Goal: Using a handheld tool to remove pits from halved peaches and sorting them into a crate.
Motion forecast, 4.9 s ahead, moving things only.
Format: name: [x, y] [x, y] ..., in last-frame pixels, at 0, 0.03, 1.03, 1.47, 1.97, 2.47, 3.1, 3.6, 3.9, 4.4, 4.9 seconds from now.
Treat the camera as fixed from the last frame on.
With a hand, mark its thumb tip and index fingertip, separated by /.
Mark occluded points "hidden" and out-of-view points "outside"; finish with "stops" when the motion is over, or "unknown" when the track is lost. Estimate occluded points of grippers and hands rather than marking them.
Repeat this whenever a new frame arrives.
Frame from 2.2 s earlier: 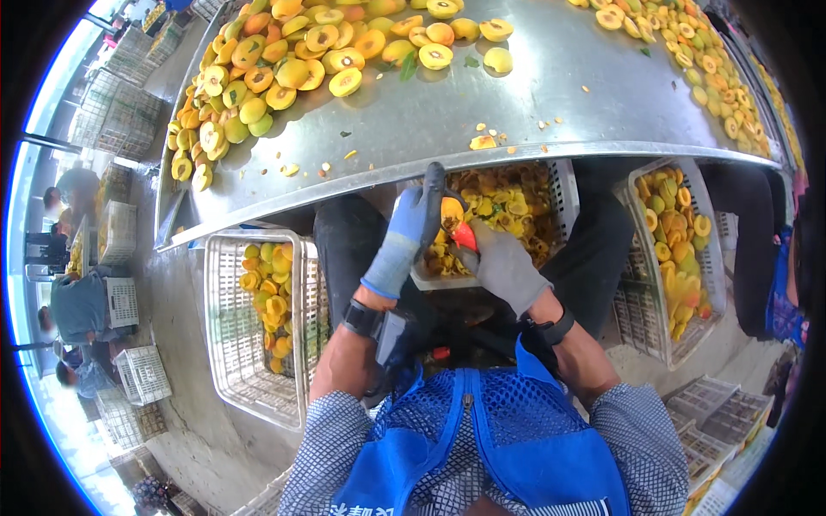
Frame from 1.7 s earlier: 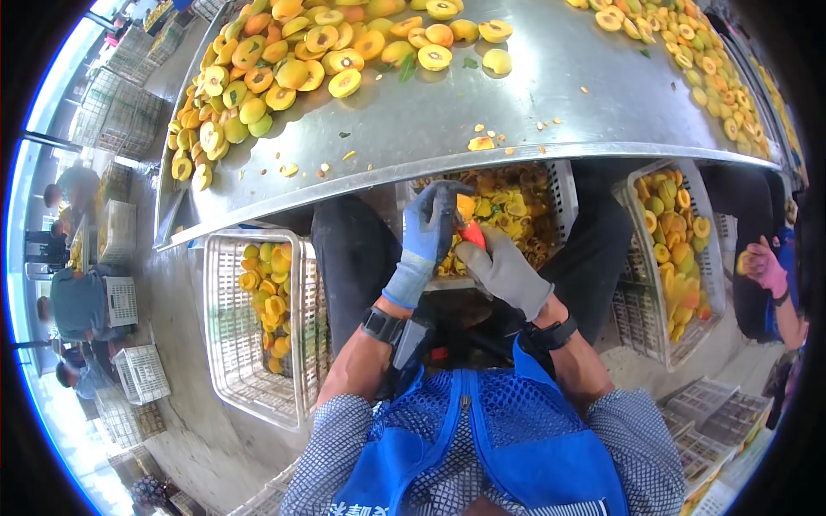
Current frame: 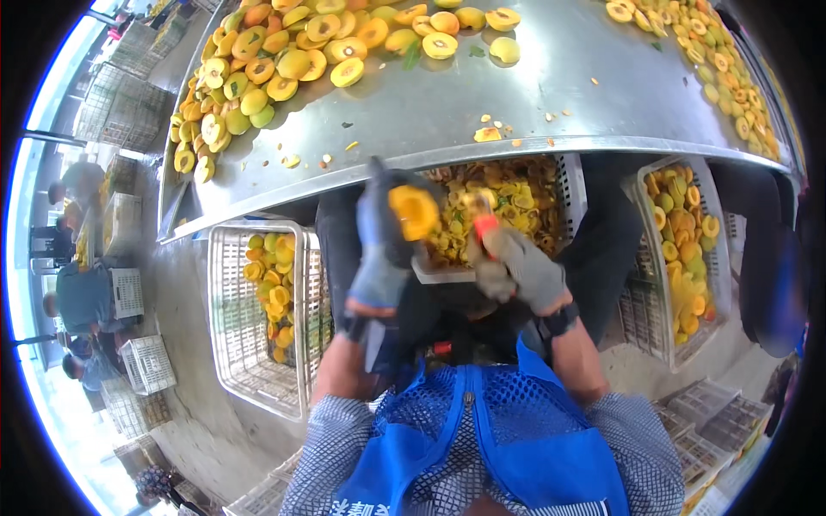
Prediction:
red-handled pitting tool: [485, 223] [488, 208] [498, 223] [490, 201] [485, 200] [470, 209] [466, 221] [511, 211] [500, 218] [508, 222] [495, 193]
yellow peach half: [413, 212] [391, 214] hidden hidden hidden hidden hidden hidden hidden hidden hidden
yellow peach half: [347, 72] [347, 72] [347, 72] [370, 107] [461, 166] [452, 181] [468, 195] [363, 194] hidden hidden hidden
yellow peach half: [439, 45] [439, 45] [439, 45] [439, 45] [439, 45] [439, 45] [439, 45] [439, 45] [439, 45] [444, 55] [490, 160]
left hand: [370, 163]/[410, 183] [347, 171]/[387, 186] [326, 89]/[302, 91] [382, 107]/[360, 84] [440, 150]/[440, 148] [422, 160]/[450, 164] [450, 151]/[475, 178] [356, 187]/[340, 169] [320, 140]/[307, 141] [450, 61]/[428, 46] [473, 147]/[482, 143]
right hand: [495, 232]/[488, 263] [494, 215]/[487, 244] [486, 228]/[489, 240] [478, 213]/[477, 214] [471, 215]/[471, 191] [459, 222]/[477, 209] [461, 231]/[460, 263] [509, 219]/[503, 246] [496, 224]/[492, 248] [498, 231]/[496, 244] [483, 206]/[484, 197]

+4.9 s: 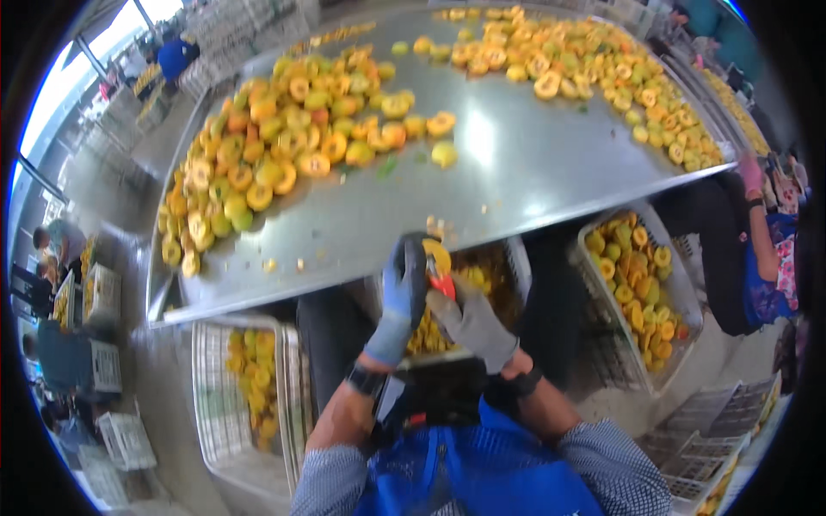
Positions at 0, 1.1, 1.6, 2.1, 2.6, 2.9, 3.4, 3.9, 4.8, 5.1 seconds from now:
red-handled pitting tool: [443, 284] [442, 311] [442, 311] [439, 313] [432, 323] [440, 313] [436, 321] stops
yellow peach half: [436, 257] hidden [432, 291] [430, 291] [426, 302] [430, 294] [434, 302] [438, 301] [435, 300] [430, 304]
left hand: [422, 248]/[431, 243] [433, 268]/[430, 271] [414, 264]/[437, 274] [415, 277]/[434, 275] [424, 267]/[435, 294] [416, 274]/[440, 280] [442, 275]/[442, 293] [443, 274]/[444, 295] [429, 271]/[443, 294] [423, 270]/[442, 293]
right hand: [433, 296]/[435, 288] [424, 322]/[430, 319] [431, 322]/[433, 317] [427, 330]/[428, 342] [420, 332]/[424, 339] [429, 329]/[428, 341] [425, 330]/[428, 335] [429, 330]/[424, 341] [431, 330]/[433, 346] [430, 337]/[435, 338]

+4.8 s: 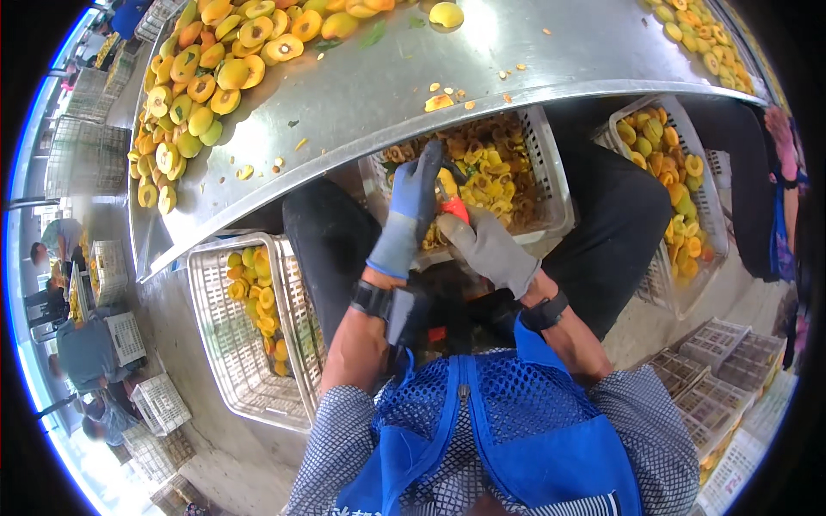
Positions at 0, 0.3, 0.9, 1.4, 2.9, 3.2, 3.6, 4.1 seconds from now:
red-handled pitting tool: [454, 209] [454, 214] [466, 199] [471, 199] [464, 205] stops
yellow peach half: [445, 183] [440, 189] [447, 181] [444, 168] [451, 176] [456, 183] [463, 184] [454, 177]
left hand: [436, 147]/[454, 176] [428, 147]/[454, 174] [424, 149]/[449, 154] [446, 162]/[448, 147] [444, 163]/[446, 158] [440, 159]/[451, 161] [454, 159]/[469, 172] [430, 150]/[465, 163]
right hand: [444, 221]/[447, 241] [443, 230]/[448, 231] [453, 214]/[461, 214] [460, 214]/[464, 216] [455, 217]/[459, 210] [450, 220]/[454, 221] [464, 214]/[460, 246] [460, 218]/[463, 236]

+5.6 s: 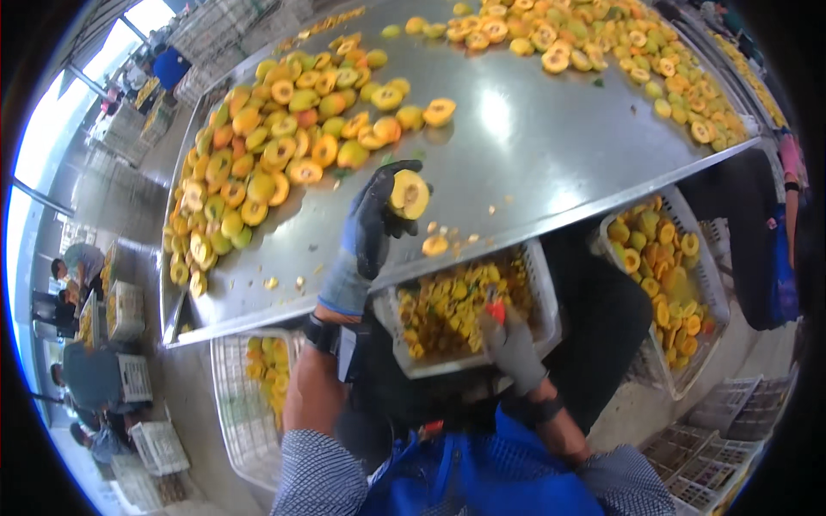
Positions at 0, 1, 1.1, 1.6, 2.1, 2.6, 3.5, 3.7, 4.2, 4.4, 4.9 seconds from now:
red-handled pitting tool: [496, 310] [458, 318] [457, 310] [459, 312] [453, 320] [458, 317] [451, 327] [446, 335] [450, 341] [461, 325] [461, 328]
greenish-yellow peach half: [409, 193] [448, 280] [451, 288] [434, 281] hidden hidden hidden hidden [371, 279] hidden hidden
yellow-orange peach half: [439, 111] [439, 111] [439, 111] [439, 111] [439, 111] [439, 111] [439, 111] [439, 111] [439, 111] [439, 111] [451, 124]
left hand: [383, 171]/[416, 170] [454, 260]/[460, 271] [453, 259]/[458, 269] [458, 265]/[464, 270] [467, 280]/[467, 282] [472, 270]/[464, 267] [464, 282]/[470, 286] [474, 300]/[475, 311] [341, 236]/[379, 251] [359, 191]/[358, 194] [445, 130]/[435, 111]
right hand: [483, 322]/[484, 315] [448, 326]/[445, 323] [445, 320]/[444, 322] [445, 321]/[444, 338] [443, 329]/[445, 347] [446, 324]/[448, 346] [442, 336]/[445, 356] [447, 344]/[445, 369] [455, 351]/[456, 372] [455, 334]/[458, 352] [452, 336]/[457, 349]

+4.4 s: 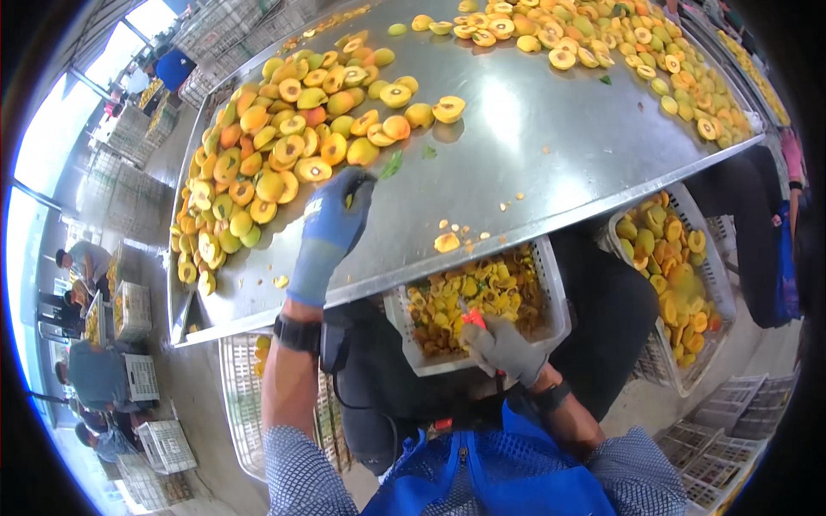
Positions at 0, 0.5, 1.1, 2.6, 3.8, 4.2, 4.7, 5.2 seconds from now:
red-handled pitting tool: [472, 319] [471, 323] [515, 270] [443, 320] stops
yellow-orange peach half: [448, 108] [460, 118] [479, 275] [420, 310] [436, 303] [436, 308] [439, 305] [442, 304]
left hand: [370, 184]/[369, 187] [455, 124]/[444, 105] [469, 285]/[468, 248] [384, 292]/[424, 284] [424, 275]/[437, 283] [418, 277]/[442, 285] [432, 272]/[454, 291] [439, 280]/[449, 284]
right hand: [467, 328]/[469, 346] [462, 331]/[467, 344] [493, 285]/[485, 272] [435, 332]/[448, 322] [431, 334]/[436, 333] [433, 333]/[433, 332] [434, 332]/[432, 342] [434, 331]/[444, 348]

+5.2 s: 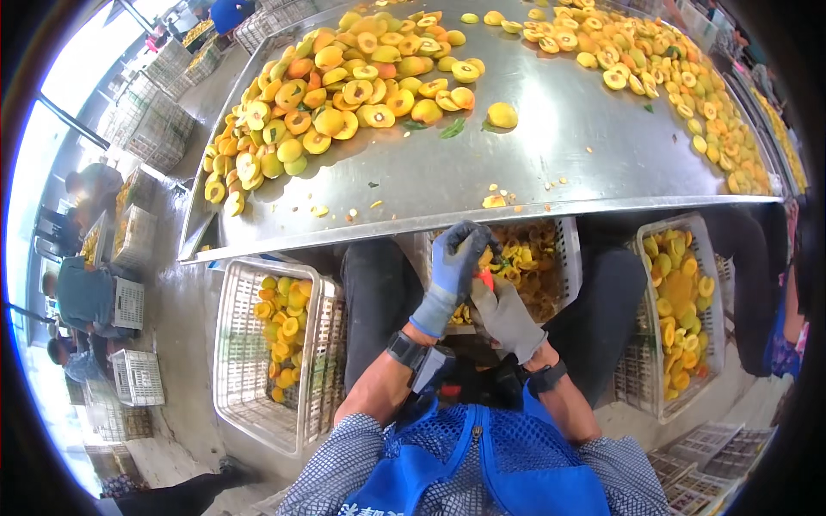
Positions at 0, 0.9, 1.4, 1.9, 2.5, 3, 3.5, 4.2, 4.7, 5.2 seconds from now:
red-handled pitting tool: [485, 277] [473, 287] [471, 290] [478, 297] [493, 291] [517, 285] [520, 246] [511, 268] [508, 276] [501, 286]
yellow-orange peach half: [485, 257] [475, 268] [485, 277] [454, 257] hidden hidden hidden hidden hidden hidden
yellow peach half: [502, 116] [502, 116] [502, 116] [502, 116] [502, 116] [486, 123] [501, 220] [511, 243] [511, 249] [502, 250]
left hand: [488, 233]/[494, 241] [486, 241]/[494, 262] [493, 252]/[499, 262] [432, 215]/[458, 233] [450, 147]/[438, 130] [485, 112]/[492, 114] [470, 192]/[508, 197] [519, 223]/[525, 238] [504, 214]/[525, 235] [490, 207]/[516, 233]
right hand: [472, 281]/[476, 303] [466, 292]/[466, 321] [469, 293]/[462, 327] [475, 303]/[470, 328] [486, 293]/[483, 316] [506, 292]/[501, 301] [505, 257]/[512, 255] [503, 275]/[494, 300] [512, 282]/[499, 314] [495, 293]/[490, 319]

